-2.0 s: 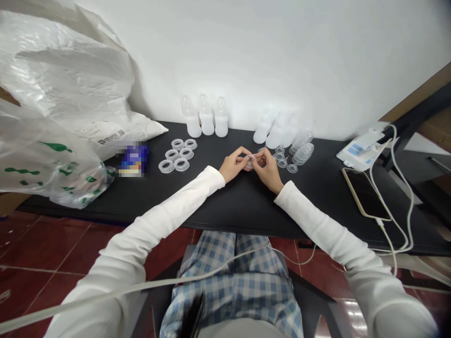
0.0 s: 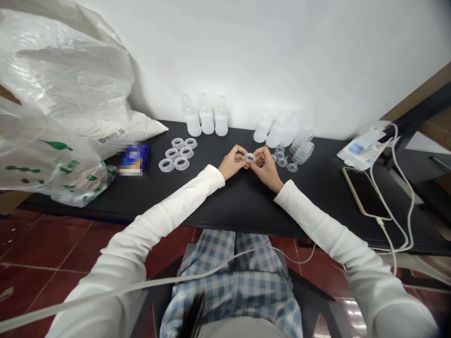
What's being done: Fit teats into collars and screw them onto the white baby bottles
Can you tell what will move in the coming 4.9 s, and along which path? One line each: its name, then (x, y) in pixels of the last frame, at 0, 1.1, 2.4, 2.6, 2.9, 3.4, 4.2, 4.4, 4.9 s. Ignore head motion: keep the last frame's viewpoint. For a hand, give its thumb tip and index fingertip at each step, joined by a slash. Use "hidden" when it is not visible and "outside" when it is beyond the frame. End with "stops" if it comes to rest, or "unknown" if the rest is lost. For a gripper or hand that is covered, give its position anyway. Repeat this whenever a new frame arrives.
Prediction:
translucent screw collar: (250, 158) (251, 159) (259, 154) (263, 153) (264, 149) (253, 149) (249, 158) (248, 158) (250, 161)
clear silicone teat: (250, 158) (251, 158) (265, 155) (269, 154) (269, 150) (260, 150) (256, 158) stops
white baby bottle: (261, 130) (261, 130) (261, 130) (264, 128) (250, 130) (236, 148) (229, 159) stops
left hand: (253, 160)/(244, 155) (254, 156)/(246, 156) (257, 139)/(251, 127) (264, 139)/(259, 128) (251, 142)/(244, 133) (230, 155)/(231, 142) (227, 147)/(229, 155) (225, 142)/(229, 155) (226, 146)/(230, 155)
right hand: (245, 159)/(254, 156) (249, 154)/(255, 156) (264, 147)/(270, 154) (268, 147)/(272, 151) (270, 146)/(272, 146) (258, 153)/(258, 145) (256, 158)/(252, 163) (256, 159)/(251, 163) (256, 157)/(255, 164)

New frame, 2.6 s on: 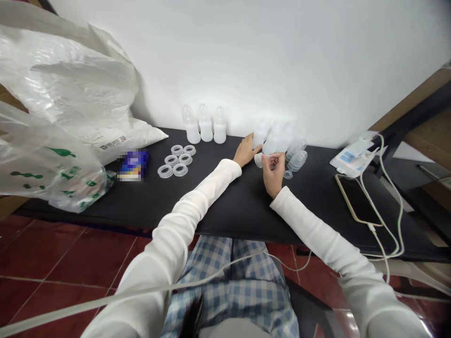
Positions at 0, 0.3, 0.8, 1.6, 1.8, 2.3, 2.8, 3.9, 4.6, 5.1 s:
translucent screw collar: (259, 161) (260, 157) (249, 156) (245, 165) (245, 165) (246, 168) (245, 164) (253, 165) (251, 157) (243, 156)
clear silicone teat: (264, 161) (265, 158) (256, 157) (252, 165) (252, 165) (253, 168) (252, 164) (260, 166) (257, 157) (250, 157)
white baby bottle: (260, 137) (247, 138) (233, 156) (226, 166) (225, 166) (227, 167) (227, 164) (236, 162) (231, 158) (224, 155)
left hand: (261, 146)/(256, 137) (248, 149)/(241, 141) (228, 162)/(228, 149) (225, 154)/(227, 162) (222, 150)/(227, 162) (224, 153)/(227, 162) (224, 152)/(227, 157) (233, 170)/(234, 155) (232, 166)/(227, 150) (224, 151)/(219, 145)
right hand: (263, 155)/(268, 159) (265, 154)/(268, 154) (254, 160)/(255, 153) (253, 165)/(248, 170) (252, 166)/(248, 169) (252, 164)/(251, 171) (245, 171)/(246, 158) (253, 169)/(253, 159) (285, 148)/(287, 144) (294, 151)/(293, 149)

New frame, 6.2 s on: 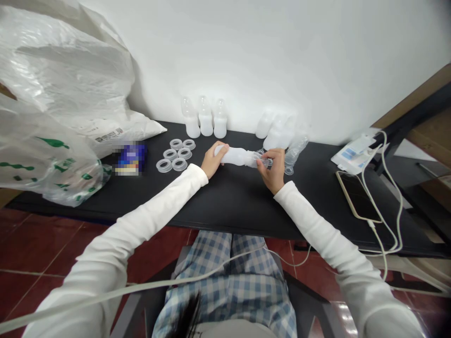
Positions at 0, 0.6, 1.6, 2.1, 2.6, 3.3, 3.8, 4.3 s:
translucent screw collar: (250, 159) (251, 165) (258, 160) (220, 120) (205, 116) stops
clear silicone teat: (257, 161) (258, 167) (231, 126) (221, 111) (205, 109) stops
white baby bottle: (232, 156) (234, 162) (241, 158) (216, 135) (207, 131) stops
clear bottle cap: (262, 161) (260, 167) (265, 160) (221, 108) (205, 107) stops
translucent screw collar: (189, 145) (189, 145) (189, 145) (189, 145) (206, 150) (231, 157) (241, 153) (238, 150)
left hand: (229, 144)/(227, 151) (236, 146)/(229, 158) (243, 165)/(238, 151) (219, 142)/(212, 138) (209, 140)/(200, 130) (234, 159)/(230, 154) (234, 148)/(240, 153) (232, 148)/(234, 151)
right hand: (257, 159)/(260, 157) (259, 162)/(255, 163) (271, 146)/(264, 153) (254, 157)/(254, 155) (256, 158)/(255, 154) (258, 159)/(257, 151) (262, 156)/(257, 153) (257, 152)/(255, 149)

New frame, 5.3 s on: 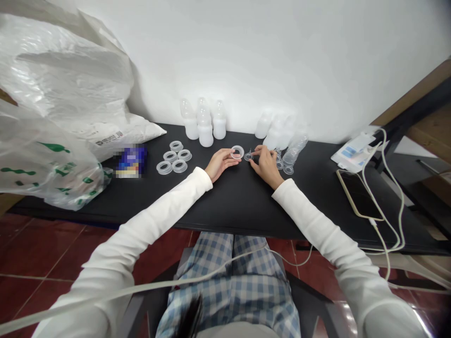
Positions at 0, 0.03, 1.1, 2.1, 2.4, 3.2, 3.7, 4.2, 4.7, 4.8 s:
translucent screw collar: (237, 152) (238, 152) (238, 151) (248, 162) (244, 161) stops
clear silicone teat: (249, 156) (249, 156) (243, 161) (249, 162) (244, 161) (243, 164) (242, 163) stops
left hand: (233, 150)/(234, 152) (233, 150)/(234, 152) (235, 150)/(231, 152) (246, 159)/(246, 159) (245, 159)/(240, 158) (246, 162)/(238, 163) (246, 160)/(237, 161) (246, 164)/(238, 161) (245, 161)/(238, 161) (245, 160)/(239, 161)
right hand: (251, 158)/(252, 150) (251, 158)/(252, 151) (244, 160)/(243, 158) (247, 155)/(250, 156) (247, 157)/(247, 152) (241, 162)/(245, 164) (242, 161)/(243, 160) stops

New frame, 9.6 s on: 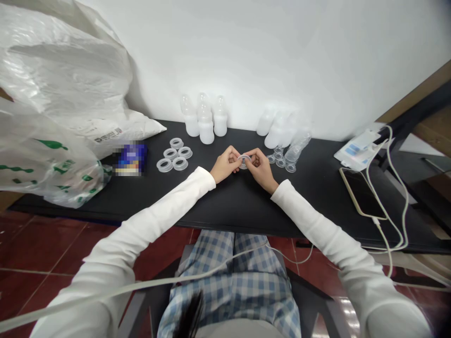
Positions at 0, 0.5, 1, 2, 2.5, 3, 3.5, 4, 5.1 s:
translucent screw collar: (244, 161) (243, 157) (250, 155) (270, 141) (258, 146) (249, 157) (251, 154) (254, 154) (251, 145)
clear silicone teat: (244, 161) (246, 150) (256, 154) (277, 142) (265, 147) (256, 157) (259, 155) (261, 155) (259, 144)
white baby bottle: (273, 135) (273, 135) (273, 135) (246, 140) (239, 147) (231, 156) (234, 154) (236, 154) (235, 147)
left hand: (246, 159)/(238, 158) (244, 156)/(237, 152) (244, 154)/(243, 147) (245, 150)/(240, 138) (239, 154)/(237, 142) (229, 141)/(230, 152) (235, 146)/(234, 148) (239, 164)/(239, 144) (239, 155)/(236, 140)
right hand: (242, 157)/(245, 157) (247, 154)/(250, 147) (250, 152)/(256, 151) (274, 142)/(277, 139) (261, 151)/(262, 144) (259, 158)/(252, 164) (255, 156)/(254, 151) (251, 161)/(253, 147) (287, 140)/(292, 146)

